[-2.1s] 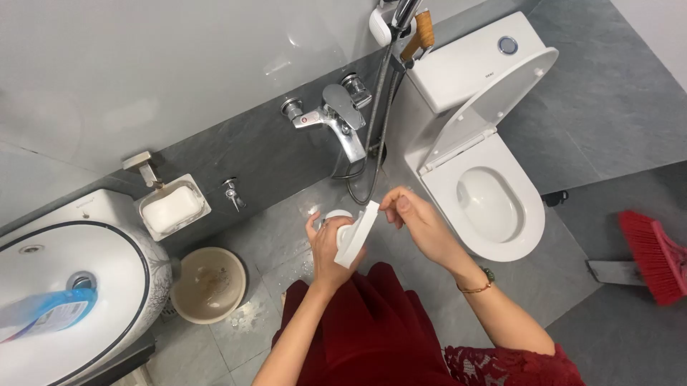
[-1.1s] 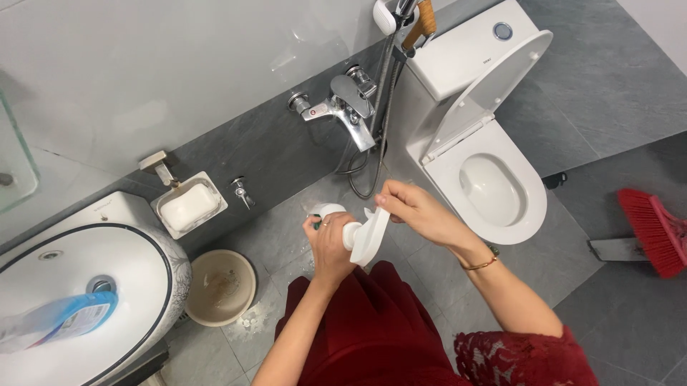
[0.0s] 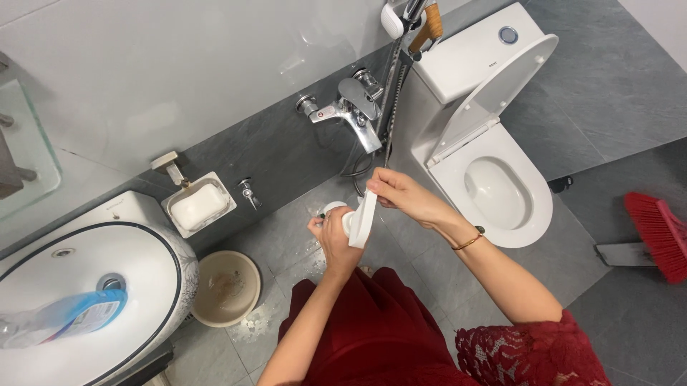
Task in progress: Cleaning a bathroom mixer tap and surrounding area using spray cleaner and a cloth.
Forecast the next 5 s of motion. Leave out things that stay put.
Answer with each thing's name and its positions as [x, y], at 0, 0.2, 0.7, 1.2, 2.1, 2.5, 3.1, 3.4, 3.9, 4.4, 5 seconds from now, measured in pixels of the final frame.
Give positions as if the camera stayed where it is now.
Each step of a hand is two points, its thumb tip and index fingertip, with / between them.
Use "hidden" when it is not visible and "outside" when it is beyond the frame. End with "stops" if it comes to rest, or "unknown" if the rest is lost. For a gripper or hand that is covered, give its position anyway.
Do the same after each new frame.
white spray bottle with green label: [343, 220] [343, 219] [355, 220] [382, 212] [383, 209] [375, 218] [378, 246] [377, 248] [377, 244] [393, 214] [389, 206]
left hand: [365, 222]/[352, 215] [363, 219]/[351, 215] [373, 220]/[352, 210] [389, 252]/[364, 220] [378, 253]/[362, 227] [353, 199]/[353, 189] [363, 214]/[363, 205] [362, 204]/[361, 198] [358, 202]/[360, 200] [384, 287]/[381, 262] [390, 290]/[388, 267]
right hand: [367, 181]/[376, 194] [362, 181]/[373, 193] [344, 250]/[364, 197] [372, 180]/[370, 174] [368, 182]/[379, 188] [366, 205]/[372, 201] [368, 220]/[367, 240] [365, 218]/[362, 236] [379, 222]/[364, 203] [384, 188]/[385, 189] [383, 177]/[385, 181]

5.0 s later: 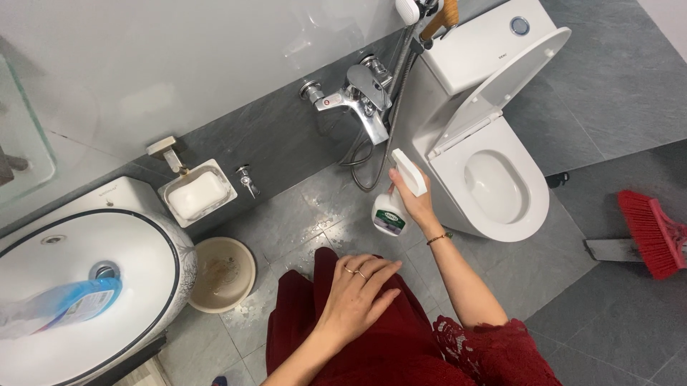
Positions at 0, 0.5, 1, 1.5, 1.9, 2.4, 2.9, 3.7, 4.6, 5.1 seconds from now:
white spray bottle with green label: [395, 200] [393, 218] [390, 233] [387, 236] [398, 214] [397, 204] [391, 201] [410, 192] [430, 149] [426, 148]
left hand: [398, 287]/[397, 265] [363, 228]/[365, 213] [367, 190]/[368, 210] [371, 200]/[371, 193] [380, 286]/[367, 259] [395, 330]/[390, 300] [394, 331]/[390, 301] [401, 326]/[397, 299] [440, 296]/[429, 274] [436, 299]/[426, 276]
right hand: [390, 171]/[392, 174] [383, 196]/[389, 187] [376, 216]/[383, 223] [372, 214]/[377, 213] [395, 187]/[390, 181] [391, 172]/[393, 184] [386, 170]/[389, 176] [409, 153]/[407, 160] [415, 104]/[413, 111] [407, 103]/[404, 105]

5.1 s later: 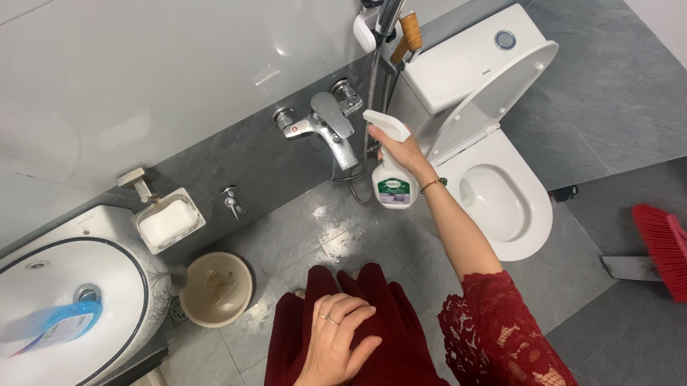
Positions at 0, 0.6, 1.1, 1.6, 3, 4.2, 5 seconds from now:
white spray bottle with green label: [393, 170] [396, 176] [393, 165] [392, 170] [300, 207] [278, 206] [297, 203]
left hand: [378, 336]/[373, 310] [373, 338]/[368, 311] [369, 342]/[364, 314] [363, 341]/[357, 314] [265, 372]/[267, 344] [215, 385]/[218, 359] [241, 383]/[242, 355]
right hand: [369, 127]/[372, 127] [374, 134]/[379, 140] [367, 115]/[372, 114] [369, 125]/[373, 123] [275, 160]/[301, 175] [268, 165]/[288, 177] [288, 158]/[308, 173]

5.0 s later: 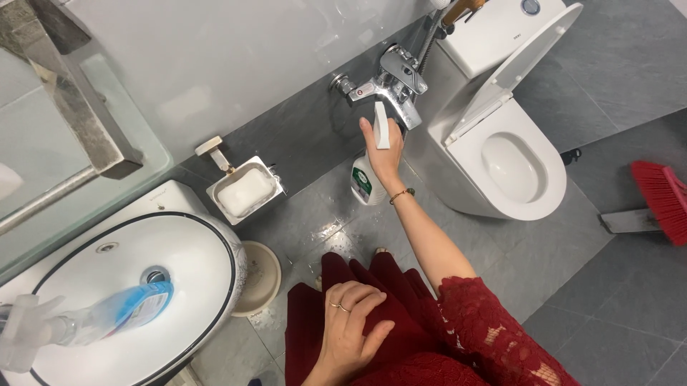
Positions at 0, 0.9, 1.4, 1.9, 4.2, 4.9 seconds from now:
white spray bottle with green label: [370, 167] [365, 173] [287, 243] [157, 286] stops
left hand: [391, 320]/[383, 296] [393, 317]/[385, 294] [279, 311]/[269, 301] outside outside outside
right hand: [363, 121]/[378, 137] [347, 142]/[362, 133] [262, 257]/[269, 228] [104, 298]/[129, 278] [202, 325]/[187, 303] [203, 344]/[190, 327]

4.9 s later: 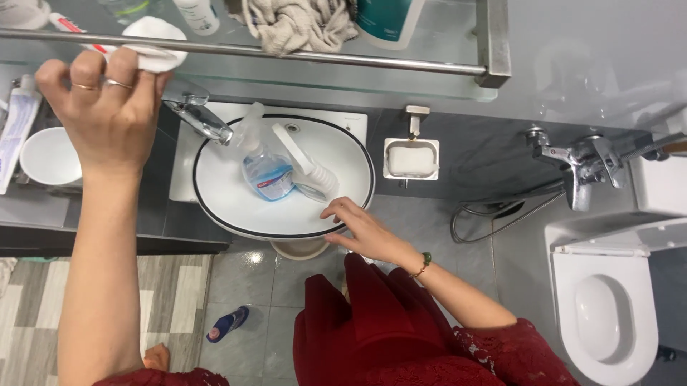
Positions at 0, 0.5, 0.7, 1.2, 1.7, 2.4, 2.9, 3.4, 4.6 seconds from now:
round white cotton pad: [155, 41] [380, 216] [441, 237] [607, 205] [577, 198] [581, 198] [561, 190] [562, 191] [571, 193]
round white cotton pad: [155, 53] [373, 217] [430, 232] [513, 265] [528, 262] [559, 252] [537, 254] [538, 265] [564, 263]
left hand: [161, 49]/[137, 80] [369, 230]/[365, 229] [429, 244]/[425, 241] [512, 281]/[514, 265] [528, 281]/[531, 266] [554, 270]/[562, 256] [535, 272]/[541, 257] [534, 282]/[541, 266] [564, 283]/[570, 264]
right hand: [326, 239]/[322, 221] [395, 228]/[396, 203] [445, 246]/[445, 237] [597, 213]/[598, 215] [551, 215]/[576, 197] [557, 213]/[579, 192] [524, 205]/[558, 180] [525, 206]/[559, 184] [576, 203]/[573, 188]

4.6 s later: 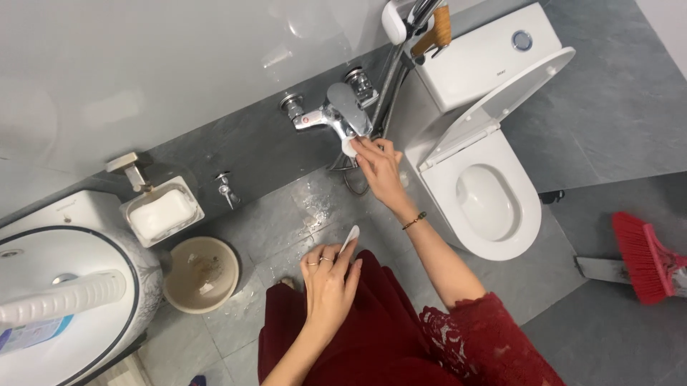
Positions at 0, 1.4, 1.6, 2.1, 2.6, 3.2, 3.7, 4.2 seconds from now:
round white cotton pad: [351, 147] [360, 97] [360, 89] [367, 97] [363, 100] [367, 107] [368, 105] [370, 140]
round white cotton pad: [350, 239] [368, 218] [368, 212] [326, 180] [321, 186] [311, 195] [296, 118] [315, 111]
left hand: [357, 260]/[354, 238] [376, 239]/[372, 219] [372, 233]/[370, 212] [332, 194]/[305, 169] [328, 197]/[298, 175] [314, 200]/[289, 192] [295, 136]/[297, 128] [312, 136]/[320, 113]
right hand: [359, 155]/[351, 140] [383, 123]/[357, 102] [381, 106]/[355, 89] [376, 117]/[364, 97] [370, 124]/[363, 98] [382, 111]/[362, 109] [388, 111]/[367, 106] [380, 136]/[365, 139]

